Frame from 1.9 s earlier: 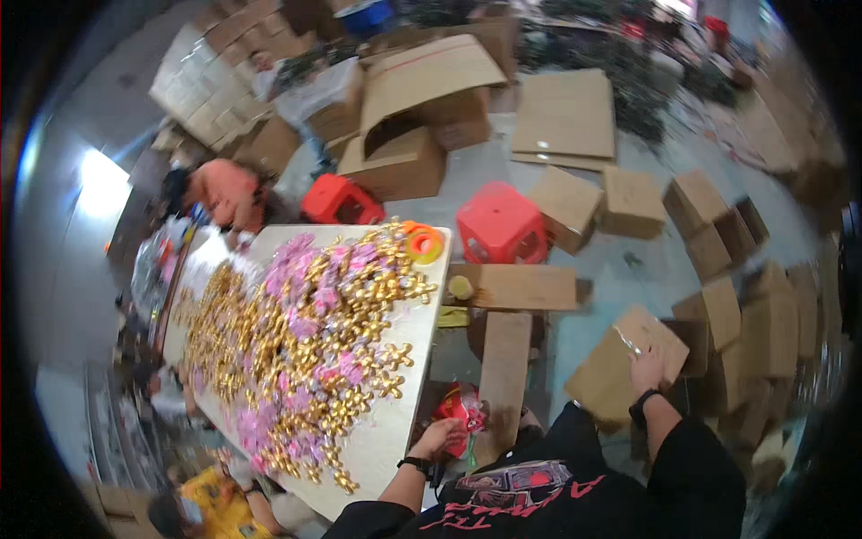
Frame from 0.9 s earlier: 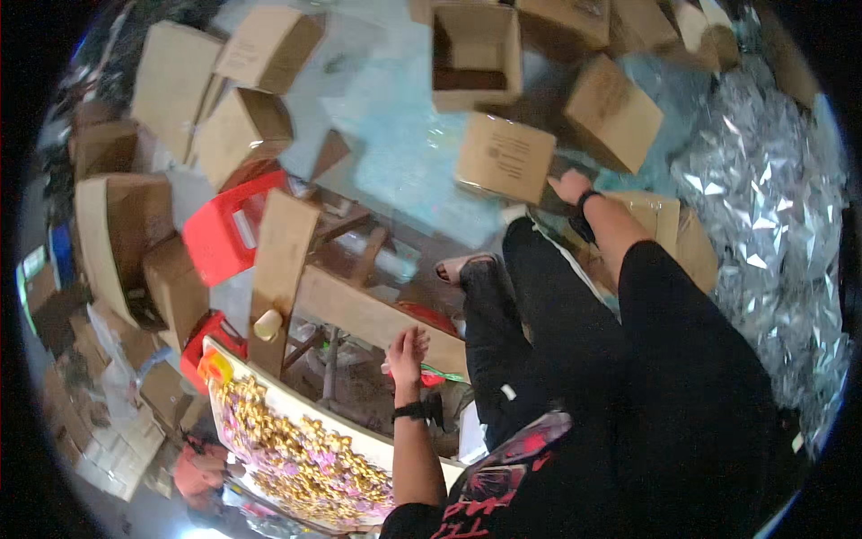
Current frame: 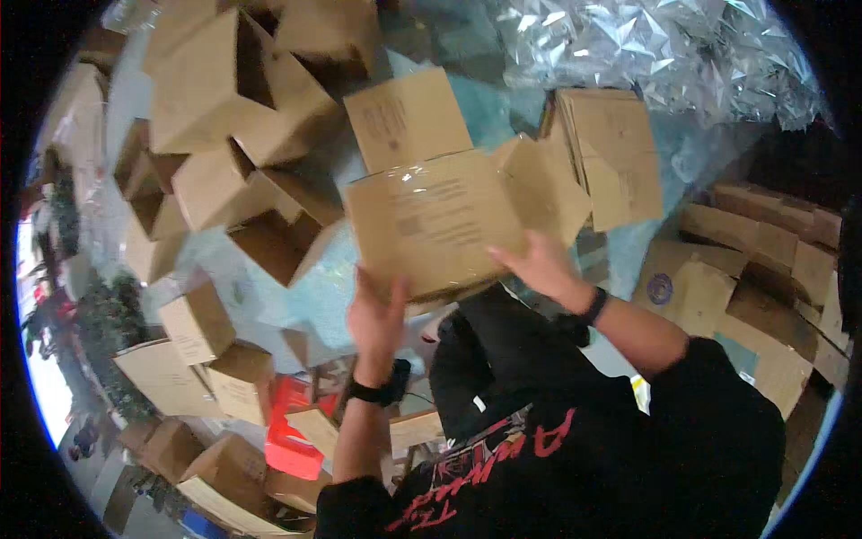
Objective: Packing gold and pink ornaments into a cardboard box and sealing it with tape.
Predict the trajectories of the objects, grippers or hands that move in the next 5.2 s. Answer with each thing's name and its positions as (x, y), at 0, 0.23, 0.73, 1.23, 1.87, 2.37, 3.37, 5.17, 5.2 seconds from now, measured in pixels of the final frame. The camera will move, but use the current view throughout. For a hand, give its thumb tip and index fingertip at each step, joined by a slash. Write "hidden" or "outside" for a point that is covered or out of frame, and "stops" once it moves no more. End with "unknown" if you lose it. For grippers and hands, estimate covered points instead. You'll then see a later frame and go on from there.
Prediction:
taped cardboard box: (434, 226) (501, 181) (528, 37) (461, 16) (461, 16) (461, 16) hidden hidden hidden
open cardboard box: (407, 119) (407, 119) (407, 119) (407, 119) (408, 132) (415, 113) (300, 232) (316, 457) (316, 457)
left hand: (402, 281)/(364, 266) (474, 263)/(442, 252) (450, 112)/(435, 99) (333, 417)/(331, 415) (440, 453)/(444, 447) (389, 327)/(398, 328) unknown
right hand: (495, 252)/(518, 244) (613, 229)/(634, 219) (567, 3)/(581, 11) (541, 244)/(538, 240) (438, 117)/(447, 110) (412, 116)/(413, 114) (302, 206)/(291, 191) (265, 472)/(255, 459) (261, 470)/(251, 458)

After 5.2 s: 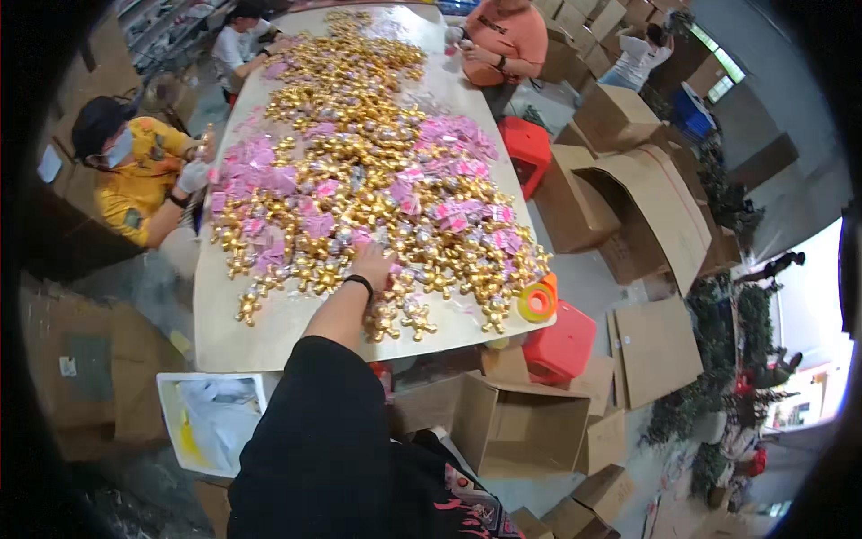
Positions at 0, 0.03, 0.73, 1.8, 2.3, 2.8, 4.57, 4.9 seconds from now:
open cardboard box: (519, 427) (519, 427) (519, 427) (524, 427) (522, 431) (522, 431) (574, 428) hidden
bunch of gold ornaments with pink tags: (391, 290) (400, 291) (407, 219) (515, 422) (515, 422) (515, 422) (515, 422) hidden
bunch of gold ornaments with pink tags: hidden hidden hidden hidden (318, 249) (347, 248) hidden (731, 486)
left hand: (398, 269)/(404, 257) (397, 267)/(404, 254) (407, 212)/(423, 189) (531, 396)/(532, 385) (330, 231)/(321, 220) (340, 225)/(334, 212) unknown
right hand: (541, 528)/(546, 524) (542, 532)/(547, 528) (536, 520)/(537, 521) (562, 469)/(562, 466) outside outside (592, 435)/(604, 425) (621, 437)/(616, 405)

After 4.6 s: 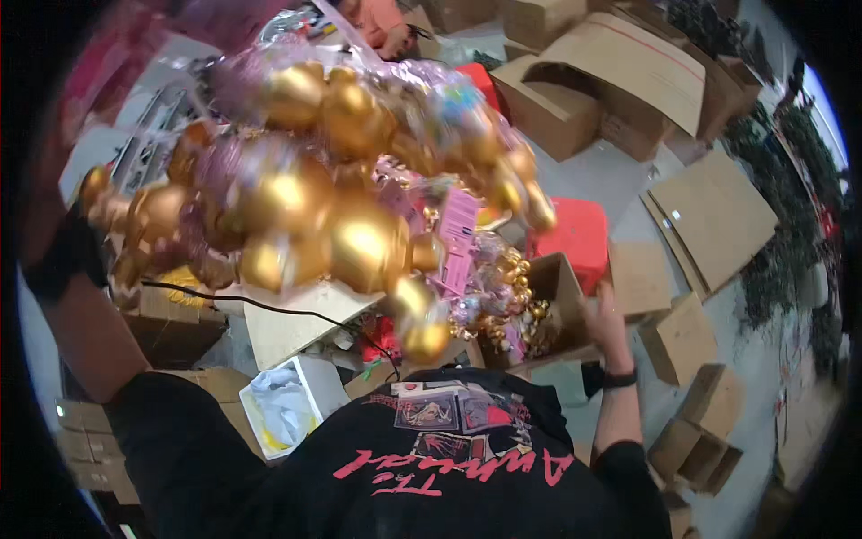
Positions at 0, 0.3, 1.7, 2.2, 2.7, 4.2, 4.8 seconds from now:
open cardboard box: (539, 313) hidden (519, 322) (538, 321) (496, 332) (404, 362) (404, 362)
white packing sheet: (284, 407) (284, 407) (284, 407) (284, 407) (290, 402) (314, 344) (268, 345)
bunch of gold ornaments with pink tags: hidden (533, 304) (519, 334) stops
right hand: (584, 317)/(602, 301) (541, 298)/(520, 260) (586, 336)/(590, 325) (602, 328)/(616, 319) (518, 317)/(541, 292) (348, 335)/(354, 333) (321, 361)/(329, 350)

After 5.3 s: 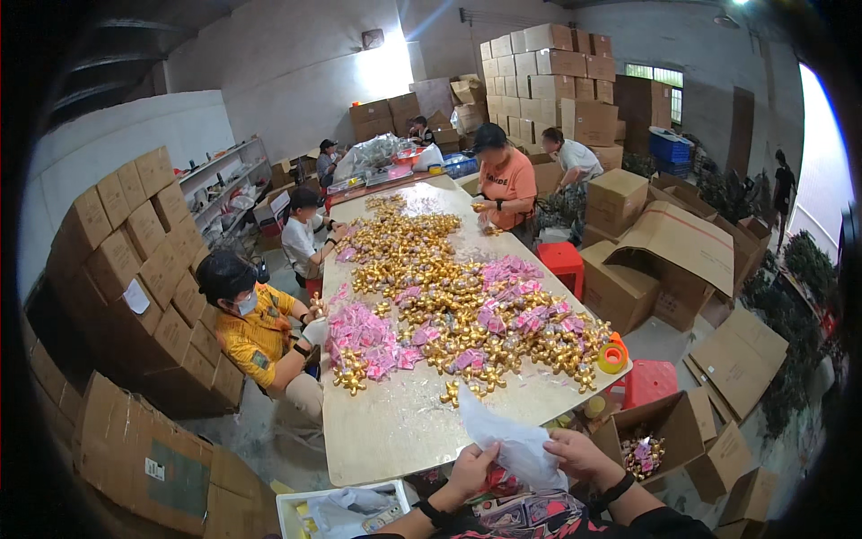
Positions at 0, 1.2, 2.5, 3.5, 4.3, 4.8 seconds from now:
white packing sheet: (512, 442) (496, 447) (510, 453) (501, 430) (632, 433) (657, 436)
left hand: (494, 442)/(507, 446) (465, 426)/(479, 422) (477, 430)/(489, 436) (516, 418)/(513, 418) (568, 462)/(569, 452) (614, 425)/(614, 433)
right hand: (543, 446)/(535, 444) (540, 433)/(534, 438) (536, 440)/(543, 448) (524, 440)/(528, 399) (695, 409)/(692, 401) (711, 427)/(704, 425)

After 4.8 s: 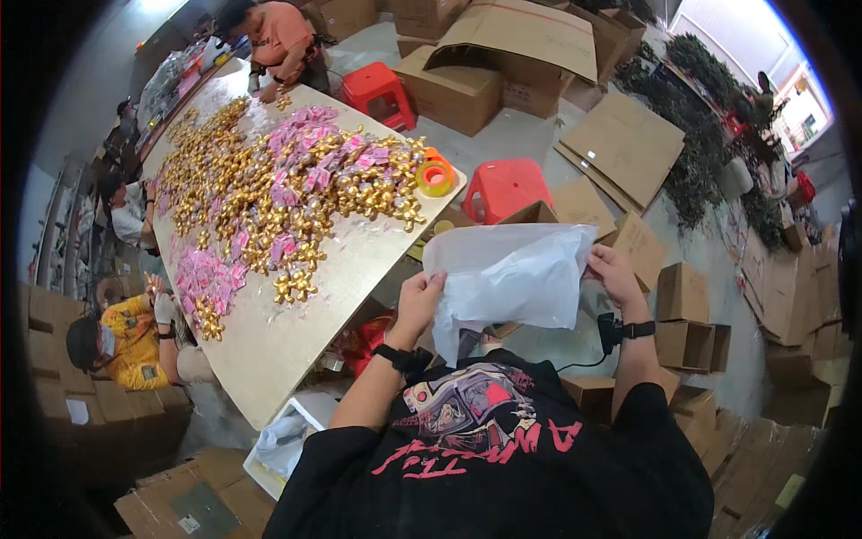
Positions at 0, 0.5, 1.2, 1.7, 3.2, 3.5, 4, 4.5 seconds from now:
open cardboard box: (528, 218) (528, 218) (528, 218) (528, 218) (528, 218) (496, 267) (549, 235) (530, 237)
white packing sheet: (509, 279) (518, 284) (510, 271) (518, 271) (516, 262) stops
bunch of gold ornaments with pink tags: hidden hidden hidden hidden (295, 261) (267, 252) (446, 245) (531, 278)
left hand: (446, 275)/(453, 282) (463, 281)/(464, 295) (466, 284)/(468, 297) (512, 289)/(495, 258) (280, 245)/(272, 243) (259, 242)/(251, 241) (431, 229)/(425, 217) (504, 254)/(503, 250)
right hand: (588, 257)/(578, 254) (539, 281)/(534, 246) (509, 275)/(527, 237) (514, 277)/(518, 257) (566, 361)/(569, 351) (553, 310)/(565, 320) (530, 304)/(545, 319) (535, 312)/(540, 323)

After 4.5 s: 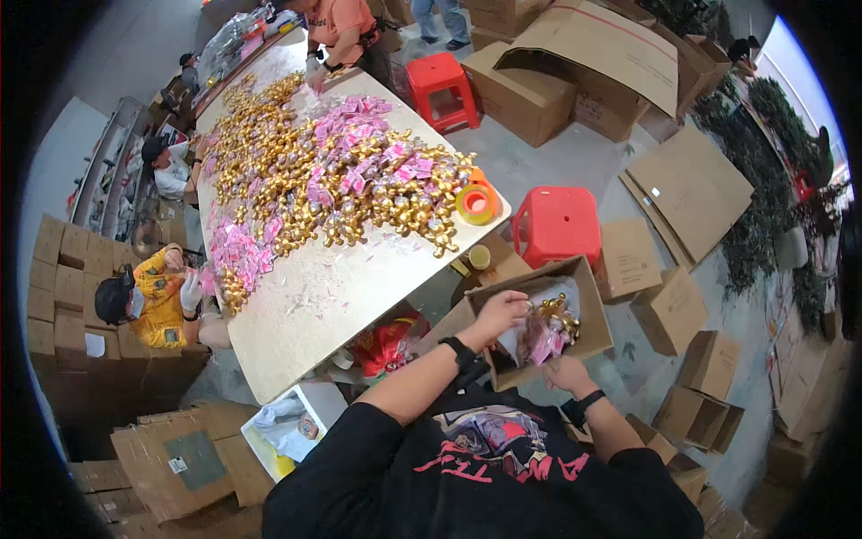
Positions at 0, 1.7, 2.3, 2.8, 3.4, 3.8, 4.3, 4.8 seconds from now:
bunch of gold ornaments with pink tags: hidden (413, 203) (530, 323) (530, 323) (530, 323) (530, 323) hidden hidden
bunch of gold ornaments with pink tags: hidden hidden hidden (407, 172) (337, 157) (331, 110) (540, 317) (523, 315)
left hand: (525, 305)/(526, 298) (398, 157)/(392, 128) (463, 268)/(453, 251) (415, 170)/(401, 158) (332, 129)/(327, 134) (302, 71)/(313, 69) (527, 323)/(524, 284) (363, 203)/(354, 198)
right hand: (544, 367)/(548, 377) (535, 363)/(542, 380) (546, 361)/(551, 377) (551, 367)/(559, 390) (546, 350)/(550, 373) (538, 349)/(541, 369) (534, 348)/(536, 370) (546, 354)/(551, 376)

